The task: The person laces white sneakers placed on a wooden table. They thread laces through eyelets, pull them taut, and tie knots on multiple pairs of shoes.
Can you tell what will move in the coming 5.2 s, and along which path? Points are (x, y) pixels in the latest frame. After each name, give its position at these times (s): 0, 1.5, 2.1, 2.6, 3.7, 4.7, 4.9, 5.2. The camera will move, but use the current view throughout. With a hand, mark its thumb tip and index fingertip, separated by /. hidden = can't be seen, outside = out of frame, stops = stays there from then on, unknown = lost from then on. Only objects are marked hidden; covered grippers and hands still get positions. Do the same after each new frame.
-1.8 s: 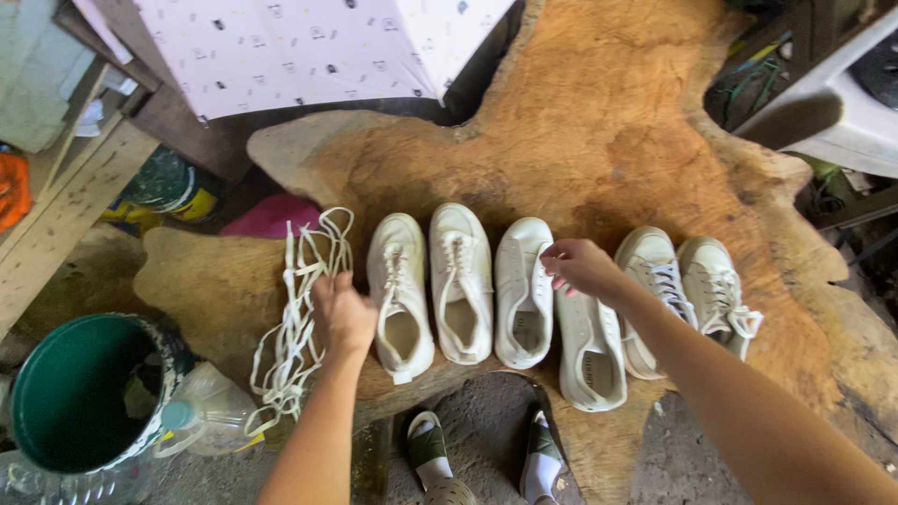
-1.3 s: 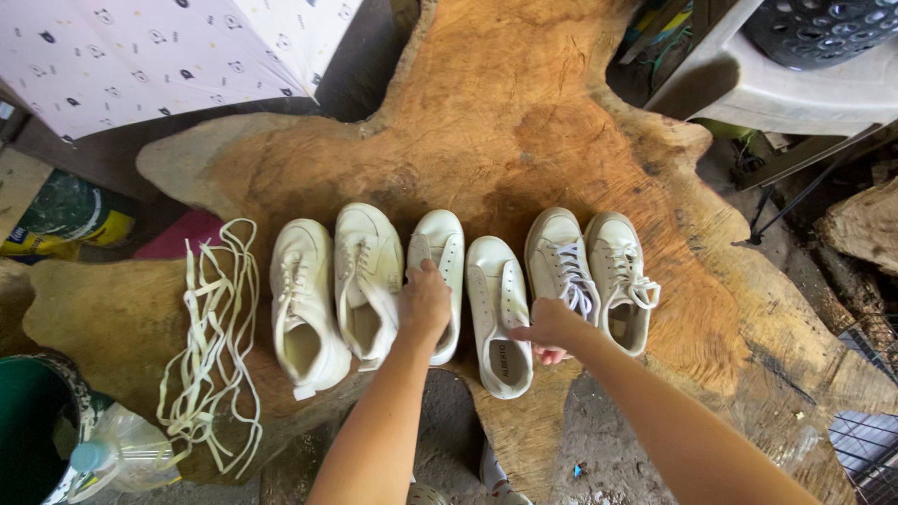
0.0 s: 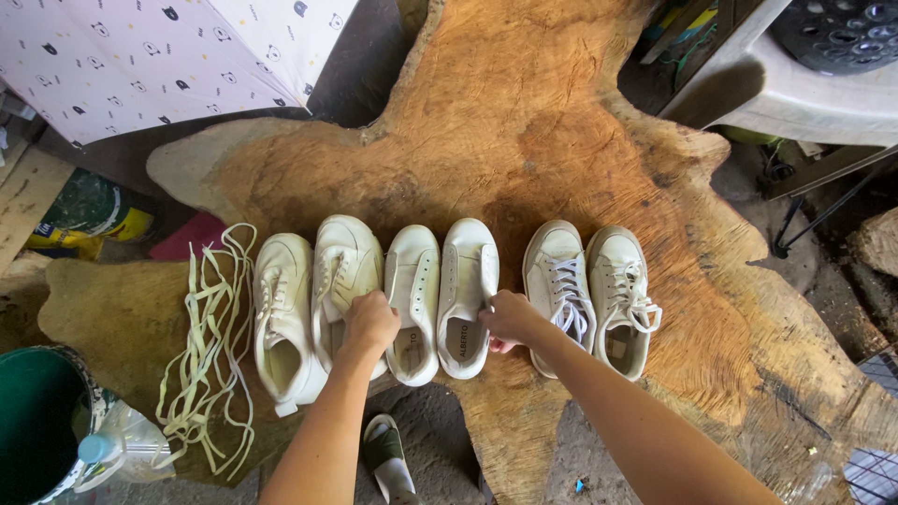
white sneaker with tan sole: (558, 292) (558, 292) (532, 298) (533, 300) (526, 299) stops
lavender-white shoelace: (567, 297) (529, 295) (533, 289) (536, 290) (499, 263) (539, 273) (536, 275) (536, 281)
left hand: (396, 309)/(384, 309) (503, 310)/(499, 309) (508, 310)/(501, 318) (518, 318)/(506, 299) (442, 201)/(442, 203) (532, 298)/(526, 270) (516, 322)/(521, 299) (508, 293)/(510, 293)
right hand: (479, 315)/(487, 321) (531, 328)/(524, 310) (545, 277)/(541, 284) (533, 262)/(530, 259) (516, 307)/(512, 296) (515, 313)/(525, 314) (525, 317)/(528, 320) (535, 332)/(535, 326)

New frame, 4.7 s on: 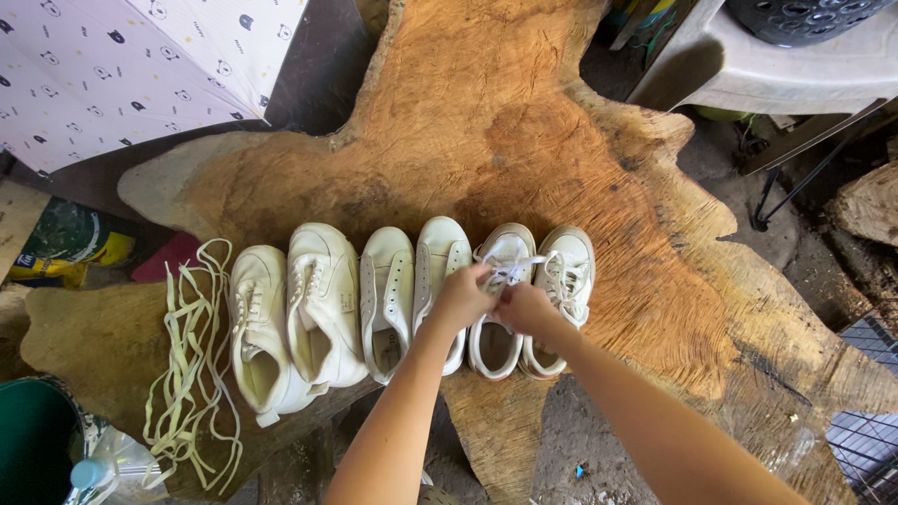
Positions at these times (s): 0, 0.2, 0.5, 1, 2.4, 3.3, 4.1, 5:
lavender-white shoelace: (507, 274) (503, 276) (501, 283) (467, 288) (486, 277) (504, 284) (492, 280) (485, 271)
left hand: (505, 298)/(499, 270) (492, 323)/(496, 299) (482, 294)/(484, 294) (331, 227)/(339, 230) (489, 297)/(488, 294) (469, 282)/(450, 267) (470, 273)/(469, 283) (388, 258)/(377, 232)
right hand: (492, 313)/(503, 313) (500, 318)/(505, 319) (510, 332)/(511, 325) (530, 222)/(540, 236) (501, 298)/(505, 308) (545, 274)/(568, 281) (510, 319)/(505, 288) (507, 280)/(515, 285)

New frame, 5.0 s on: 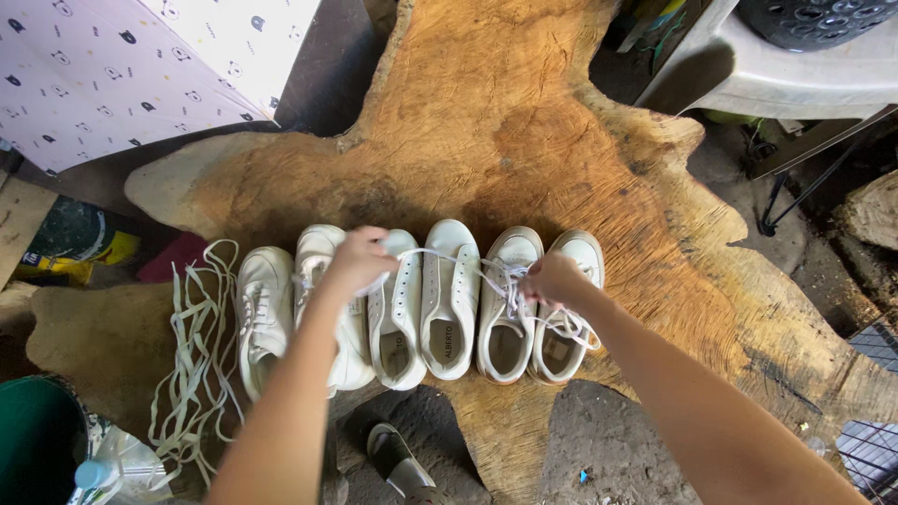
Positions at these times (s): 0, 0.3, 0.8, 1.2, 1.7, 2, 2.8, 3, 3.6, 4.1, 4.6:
lavender-white shoelace: (491, 275) (499, 279) (505, 276) (515, 272) (505, 269) (502, 266) (495, 266) (484, 286) (507, 286) stops
left hand: (393, 261)/(382, 234) (503, 310)/(495, 314) (505, 311)/(500, 311) (507, 314)/(503, 312) (497, 294)/(497, 298) (500, 291)/(501, 293) (491, 312)/(485, 297) (433, 277)/(425, 258) (379, 272)/(378, 272) (354, 258)/(356, 270) (423, 213)/(433, 256)
right hand: (514, 284)/(522, 289) (500, 219)/(491, 238) (521, 209)/(516, 205) (533, 183)/(521, 171) (530, 238)/(554, 252) (519, 301)/(524, 299) (515, 305)/(520, 307) (523, 299)/(523, 301) (601, 262)/(597, 267) (639, 234)/(624, 247) (581, 189)/(542, 234)

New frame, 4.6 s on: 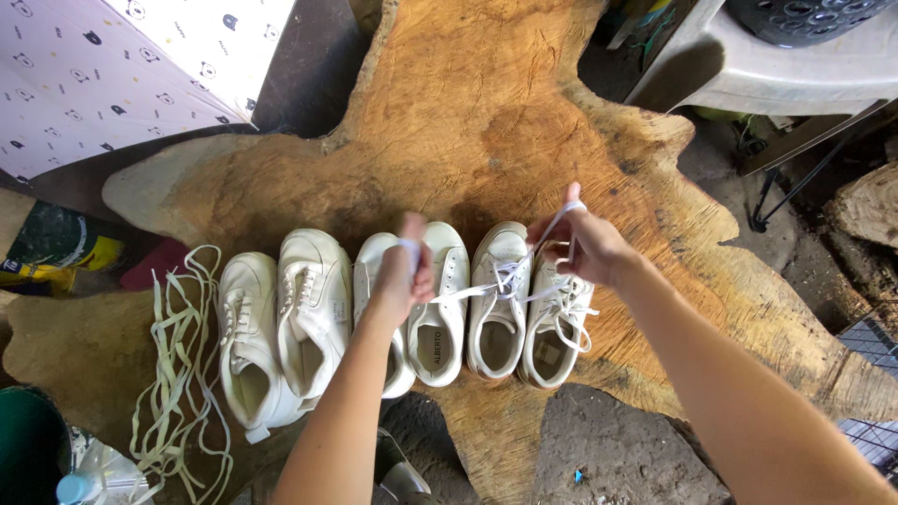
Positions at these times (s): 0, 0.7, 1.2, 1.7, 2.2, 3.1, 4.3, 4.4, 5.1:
lavender-white shoelace: (501, 283) (508, 286) (503, 285) (503, 288) (505, 293) (505, 304) (510, 308) (508, 311) (485, 289)
left hand: (411, 216)/(422, 260) (481, 290)/(486, 290) (473, 294)/(470, 299) (483, 260)/(494, 250) (483, 276)/(485, 279) (487, 278)/(485, 278) (517, 286)/(509, 281) (518, 289)/(509, 282) (443, 297)/(440, 296)
right hand: (570, 189)/(532, 236) (525, 296)/(530, 294) (550, 257)/(538, 274) (536, 257)/(524, 247) (515, 288)/(515, 287) (513, 293)/(515, 300) (515, 293)/(510, 283) stops

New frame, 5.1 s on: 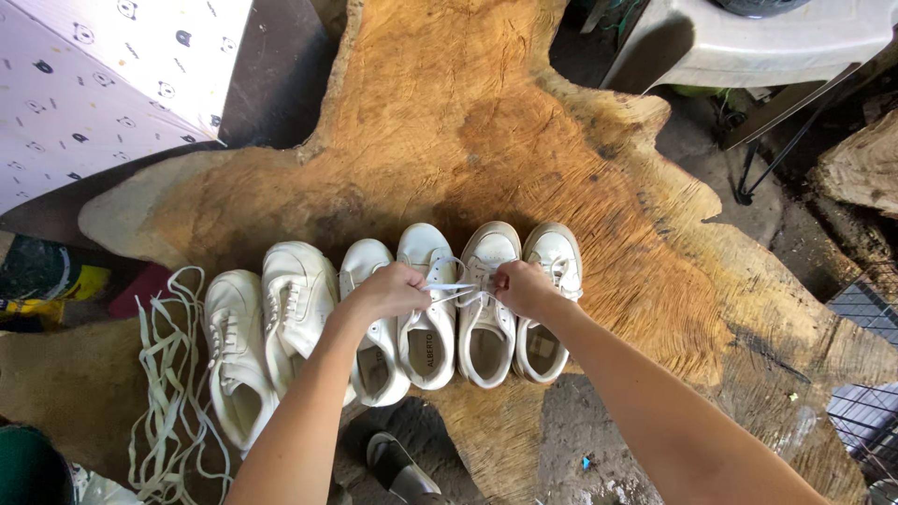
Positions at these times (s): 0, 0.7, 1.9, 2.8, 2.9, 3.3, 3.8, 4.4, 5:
lavender-white shoelace: (466, 289) (452, 284) (487, 280) (491, 271) (491, 270) (506, 270) (500, 282) (517, 231) (490, 284)
left hand: (423, 301)/(420, 300) (367, 281)/(362, 282) (460, 288)/(459, 294) (484, 304)/(481, 285) (487, 304)/(482, 285) (477, 305)/(473, 297) (483, 317)/(466, 305) (491, 302)/(484, 294) (475, 281)/(477, 282)
right hand: (498, 289)/(498, 283) (511, 274)/(519, 279) (511, 252)/(530, 279) (510, 203)/(516, 221) (512, 207)/(511, 221) (536, 208)/(540, 211) (537, 233)/(541, 228) (569, 79)/(560, 97) (513, 271)/(510, 269)

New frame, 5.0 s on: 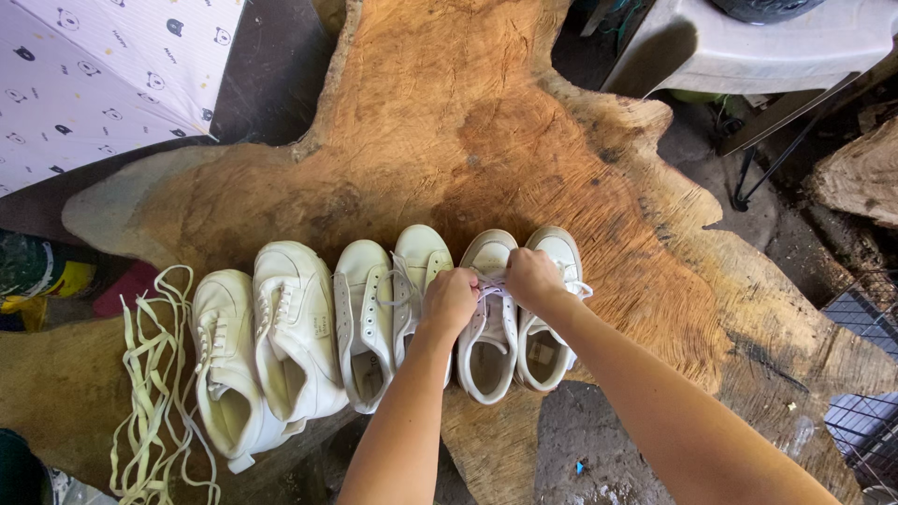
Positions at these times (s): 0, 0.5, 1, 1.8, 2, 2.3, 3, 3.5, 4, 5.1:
lavender-white shoelace: (488, 288) (488, 298) (485, 292) (465, 284) (456, 279) (445, 273) (475, 284) (477, 286) (482, 280) (507, 265)
left hand: (474, 285)/(476, 286) (481, 282)/(475, 277) (483, 292)/(472, 288) (435, 237)/(416, 258) (380, 220)/(374, 245) (323, 207)/(332, 218) (478, 323)/(461, 300) (457, 306)/(450, 299) (458, 300)/(454, 297) (456, 300)/(458, 309)
right hand: (512, 275)/(509, 273) (500, 293)/(502, 290) (492, 293)/(509, 287) (502, 293)/(509, 288) (499, 293)/(505, 283) (499, 293)/(504, 286) (497, 274)/(501, 289) (501, 269)/(508, 271) (495, 263)/(510, 270) (558, 213)/(580, 237)

